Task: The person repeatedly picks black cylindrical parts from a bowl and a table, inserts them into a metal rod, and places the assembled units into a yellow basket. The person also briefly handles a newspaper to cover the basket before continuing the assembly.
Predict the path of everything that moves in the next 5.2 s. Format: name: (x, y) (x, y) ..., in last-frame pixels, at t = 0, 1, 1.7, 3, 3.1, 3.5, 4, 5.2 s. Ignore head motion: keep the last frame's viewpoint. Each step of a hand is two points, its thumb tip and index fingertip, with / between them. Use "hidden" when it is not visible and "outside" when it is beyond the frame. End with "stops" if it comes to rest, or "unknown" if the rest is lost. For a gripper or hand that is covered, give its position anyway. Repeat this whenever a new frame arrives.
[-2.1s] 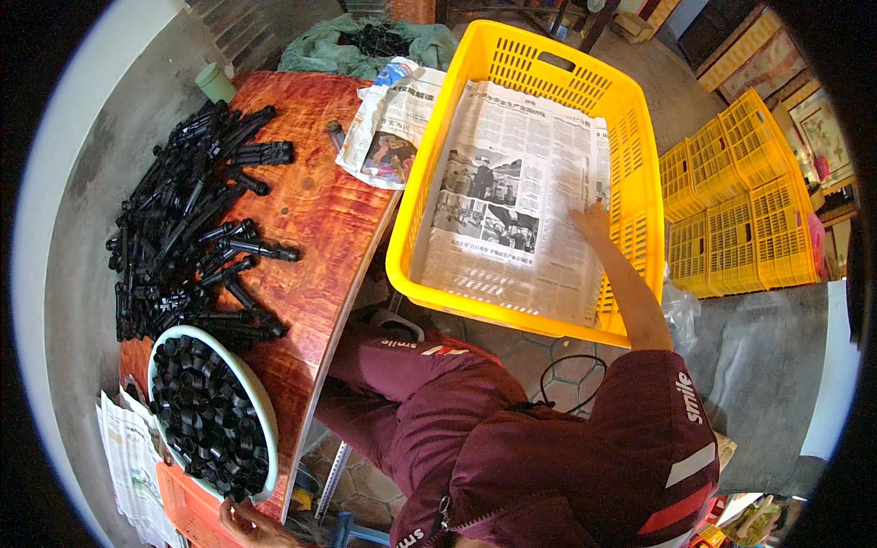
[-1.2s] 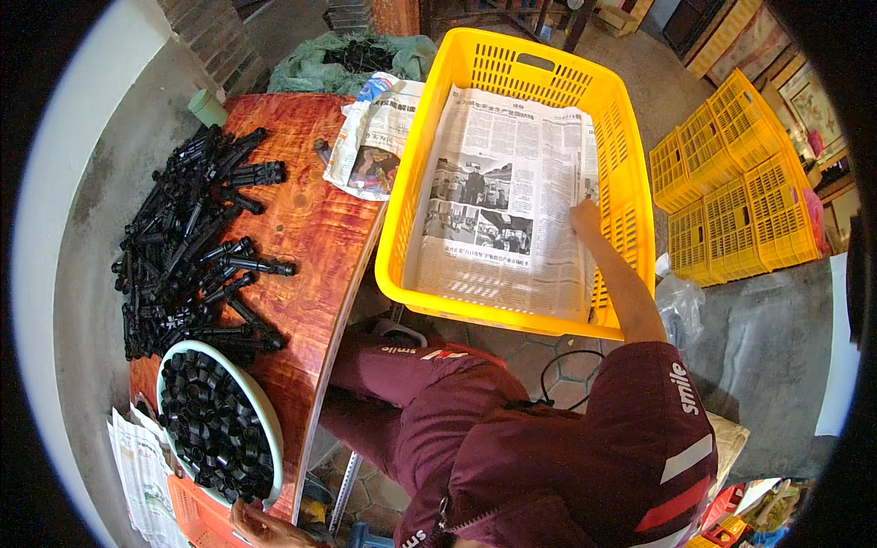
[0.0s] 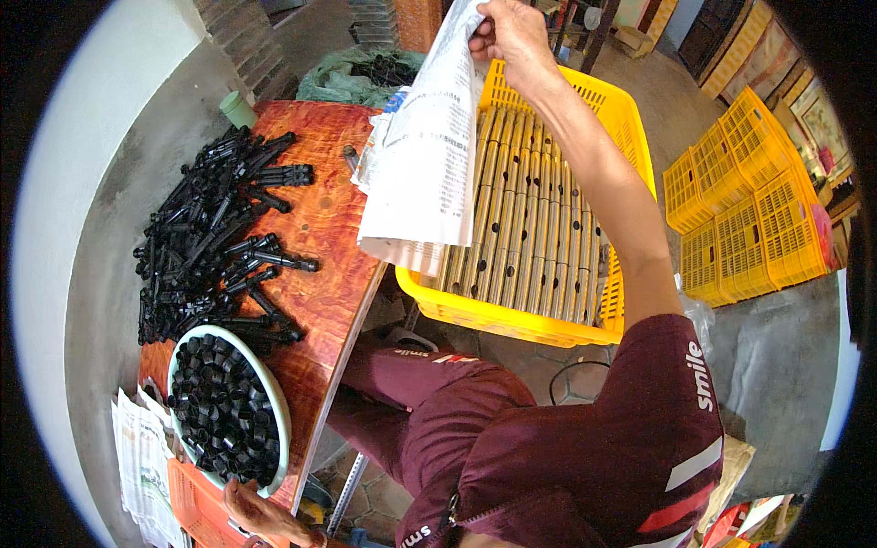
newspaper sheet with black-and-white photos: (428, 151) (184, 307) (213, 388) (174, 469) (184, 488) (164, 466) (206, 464) (128, 461)
left hand: (237, 486)/(233, 481) (206, 447)/(213, 365) (249, 480)/(226, 440) (254, 472)/(228, 454) (241, 479)/(216, 469) (211, 474)/(188, 485) (222, 499)/(211, 458) (172, 433)/(158, 428)
right hand: (480, 7)/(477, 19) (102, 281)/(116, 284) (167, 327)/(176, 328) (200, 409)/(157, 372) (198, 409)/(157, 359) (240, 442)/(194, 408) (237, 421)/(231, 410) (191, 382)/(158, 327)

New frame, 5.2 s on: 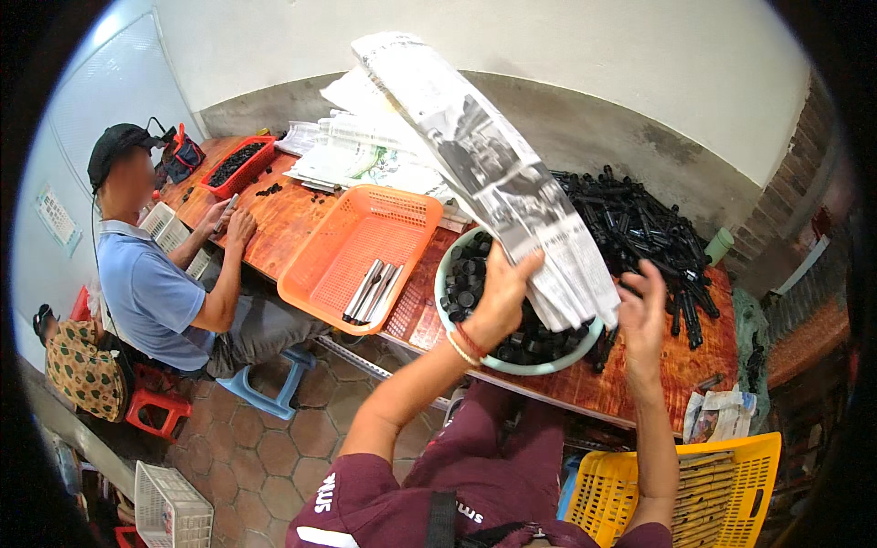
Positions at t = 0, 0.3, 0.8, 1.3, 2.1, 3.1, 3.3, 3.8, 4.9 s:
newspaper sheet with black-and-white photos: (482, 171) (435, 145) (403, 151) stops
shiny metal tube: hidden hidden hidden hidden hidden (630, 479) (687, 496) (688, 429) (561, 399)
left hand: (543, 253)/(530, 226) (475, 178)/(475, 170) (424, 164)/(421, 166) (423, 184)/(449, 178) (569, 390)/(566, 388) (567, 380)/(563, 381) (567, 385)/(566, 386) (569, 394)/(569, 393) (567, 416)/(561, 418)
right hand: (619, 302)/(647, 262) (681, 368)/(695, 347) (701, 411)/(708, 398) (717, 448)/(725, 438) (649, 536)/(645, 537) (635, 497)/(639, 487) (679, 516)/(671, 515) (690, 451)/(671, 440) (613, 351)/(609, 340)

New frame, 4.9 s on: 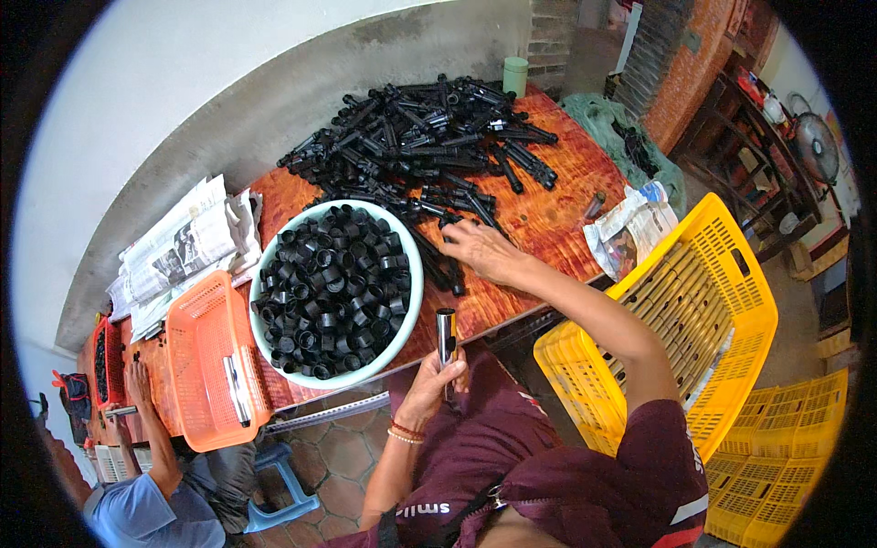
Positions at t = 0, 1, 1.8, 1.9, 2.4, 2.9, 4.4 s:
shiny metal tube: (447, 349) (463, 286) (464, 290) (463, 290) (470, 291) (466, 296) (420, 293)
long black plastic insert: (447, 260) (547, 325) (517, 344) (517, 345) (517, 352) (513, 357) (502, 343)
left hand: (463, 361)/(463, 363) (456, 281)/(479, 280) (465, 276)/(478, 293) (465, 276)/(478, 291) (478, 281)/(487, 298) (475, 285)/(486, 302) (424, 264)/(434, 283)
right hand: (468, 258)/(455, 253) (543, 310)/(524, 315) (514, 347)/(513, 360) (512, 346)/(509, 360) (504, 341)/(509, 356) (505, 346)/(505, 359) (498, 356)/(509, 343)

